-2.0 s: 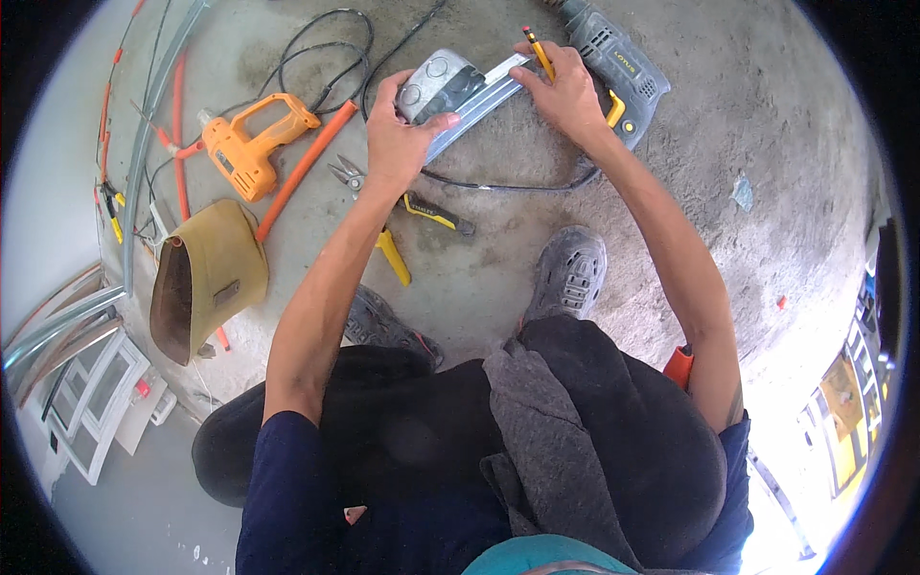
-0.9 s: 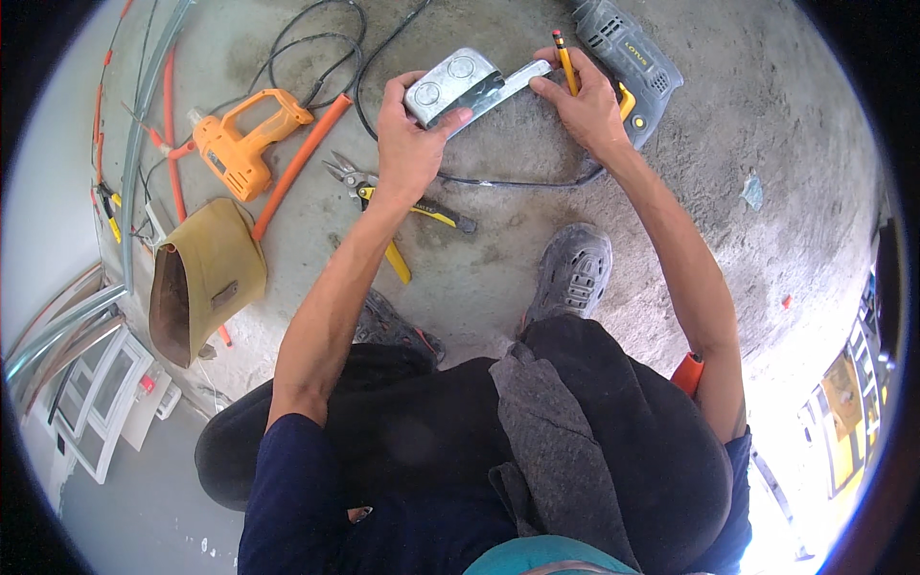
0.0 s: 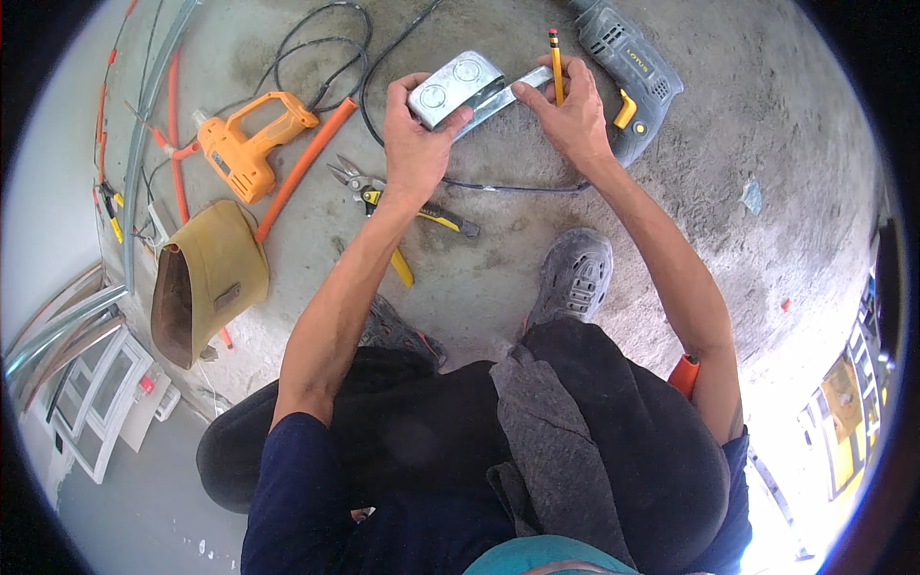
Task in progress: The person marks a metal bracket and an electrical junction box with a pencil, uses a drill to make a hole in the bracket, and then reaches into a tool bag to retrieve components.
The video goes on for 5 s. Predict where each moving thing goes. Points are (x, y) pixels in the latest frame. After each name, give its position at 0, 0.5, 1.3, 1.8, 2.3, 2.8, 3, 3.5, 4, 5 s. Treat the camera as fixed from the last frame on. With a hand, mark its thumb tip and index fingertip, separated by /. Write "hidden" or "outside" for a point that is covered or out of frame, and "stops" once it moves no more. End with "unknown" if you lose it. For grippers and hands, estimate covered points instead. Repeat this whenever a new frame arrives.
metal electrical junction box: (456, 89) (468, 95) (473, 98) (469, 93) (460, 90) (455, 84) (460, 88) (469, 95) (475, 95) (479, 86)
metal channel bracket: (497, 99) (512, 94) (518, 85) (514, 86) (501, 95) (470, 122) (490, 106) stops
yellow pencil: (556, 68) (554, 67) (552, 60) (578, 87) (529, 72) (519, 80) (522, 81) (534, 88) (521, 89) (524, 87)
left hand: (477, 108)/(435, 76) (489, 113)/(448, 82) (491, 117)/(453, 84) (490, 113)/(451, 81) (488, 113)/(443, 82) (476, 108)/(447, 77) (483, 118)/(451, 77) (483, 119)/(454, 84) (476, 120)/(454, 64) (484, 109)/(467, 65)
right hand: (517, 86)/(544, 62) (516, 86)/(543, 61) (535, 76)/(543, 55) (564, 90)/(564, 74) (528, 88)/(527, 57) (512, 83)/(510, 66) (514, 83)/(509, 66) (527, 90)/(516, 72) (522, 94)/(517, 75) (517, 92)/(517, 75)

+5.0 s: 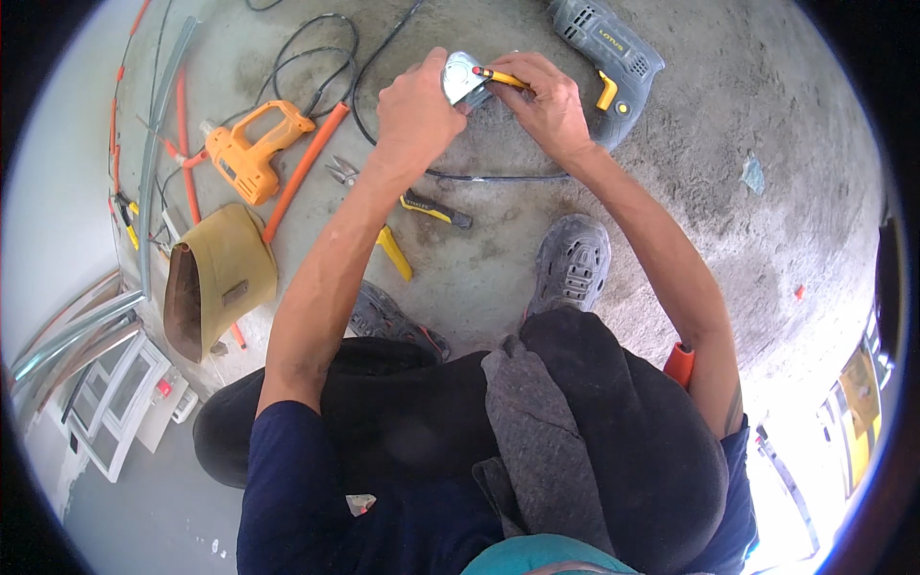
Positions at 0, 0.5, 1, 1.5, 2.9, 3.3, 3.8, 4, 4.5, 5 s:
metal channel bracket: (476, 98) (478, 97) (480, 97) (494, 76) stops
yellow pencil: (502, 78) (505, 78) (506, 78) (550, 88) (512, 95) (498, 101) (506, 95) (509, 95) (507, 89) (523, 86)
right hand: (496, 83)/(494, 66) (499, 85)/(498, 69) (501, 88)/(501, 69) (524, 98)/(518, 76) (504, 97)/(500, 85) (505, 103)/(491, 89) (503, 97)/(490, 80) (504, 93)/(499, 72) (500, 89)/(501, 80) (510, 87)/(513, 77)

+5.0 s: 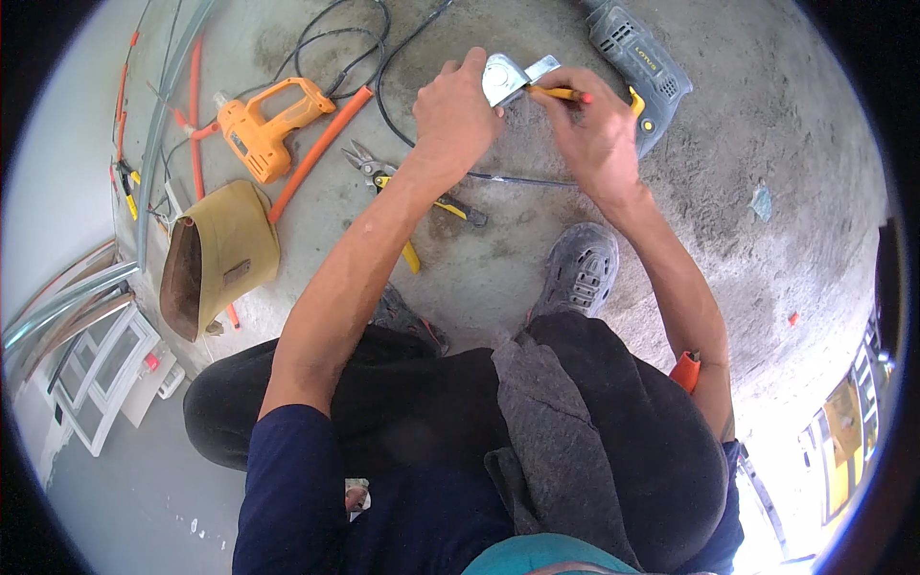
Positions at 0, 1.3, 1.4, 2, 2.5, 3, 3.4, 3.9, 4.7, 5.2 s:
metal electrical junction box: (500, 81) (471, 69) (452, 62) (405, 65) (405, 65) (405, 65) (405, 65) (405, 65) (418, 86) (431, 83)
metal channel bracket: (532, 75) (485, 108) (483, 108) (500, 96) (509, 89) (503, 86) (504, 86) (506, 86) (521, 83) (530, 61)
yellow pencil: (559, 93) (548, 226) stops
gray corded power drill: (641, 60) (641, 60) (641, 60) (641, 60) (646, 60) (643, 57) (643, 57) (643, 55) (725, 48) (726, 40)
left hand: (497, 107)/(477, 63) (493, 98)/(452, 64) (473, 86)/(427, 53) (501, 103)/(471, 63) (500, 111)/(480, 104) (496, 106)/(474, 100) (496, 107)/(474, 101) (497, 109)/(476, 102) (512, 116)/(494, 107) (516, 98)/(494, 88)
right hand: (545, 92)/(549, 82) (543, 81)/(528, 52) (545, 76)/(529, 52) (544, 80)/(531, 53) (631, 106)/(682, 113) (629, 97)/(649, 104) (633, 94)/(645, 103) (648, 84)/(640, 83) (755, 119)/(745, 93) (759, 121)/(761, 87)

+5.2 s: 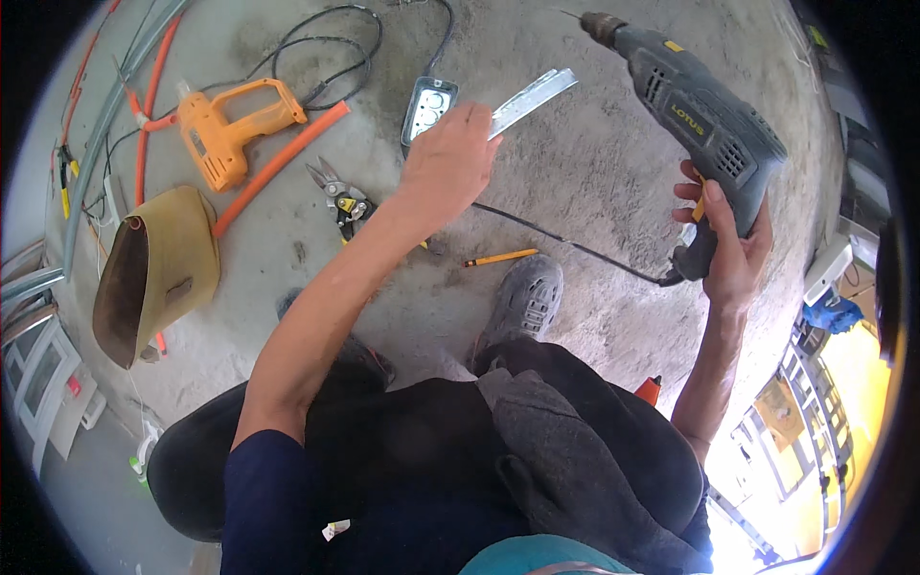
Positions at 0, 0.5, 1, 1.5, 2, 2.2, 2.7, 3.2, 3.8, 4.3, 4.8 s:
metal electrical junction box: (430, 111) (548, 98) (533, 81) stops
metal channel bracket: (520, 105) (482, 104) (456, 123) (464, 121) stops
gray corded power drill: (701, 115) (803, 185) (685, 185) (636, 168) (625, 173) (620, 169) (612, 167) (611, 164) (613, 164) (611, 158) (585, 133)
left hand: (500, 137)/(482, 124) (464, 132)/(445, 122) (439, 142)/(424, 135) (449, 139)/(429, 136) (449, 138)/(427, 133) (449, 136)/(425, 131) (446, 137)/(423, 133) (447, 137)/(424, 134) (448, 137)/(426, 136) stops
right hand: (718, 180)/(719, 151) (795, 235)/(807, 220) (725, 265)/(731, 216) (673, 258)/(696, 190) (662, 260)/(684, 198) (657, 258)/(678, 197) (647, 260)/(676, 188) (654, 254)/(679, 188) (652, 254)/(677, 183) (652, 250)/(680, 163) (607, 222)/(640, 97)

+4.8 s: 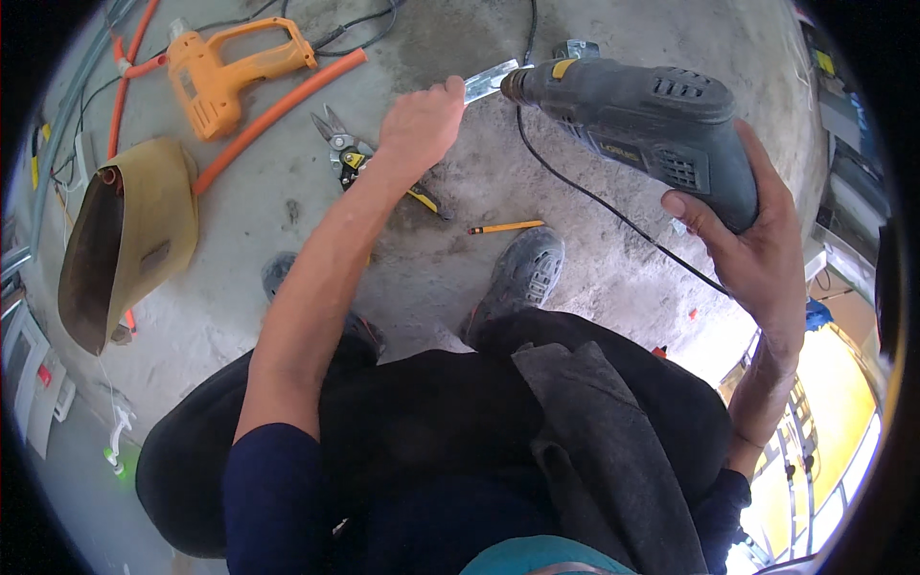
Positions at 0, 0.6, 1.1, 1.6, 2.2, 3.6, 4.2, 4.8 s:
gray corded power drill: (644, 118) (639, 114) (641, 112) (640, 109) (642, 107) (630, 95) stops
right hand: (663, 203)/(699, 98) (663, 201)/(692, 105) (662, 202)/(698, 96) (660, 200)/(698, 96) (663, 199)/(698, 97) (665, 184)/(696, 62) (666, 183)/(692, 60) (664, 180)/(690, 57)

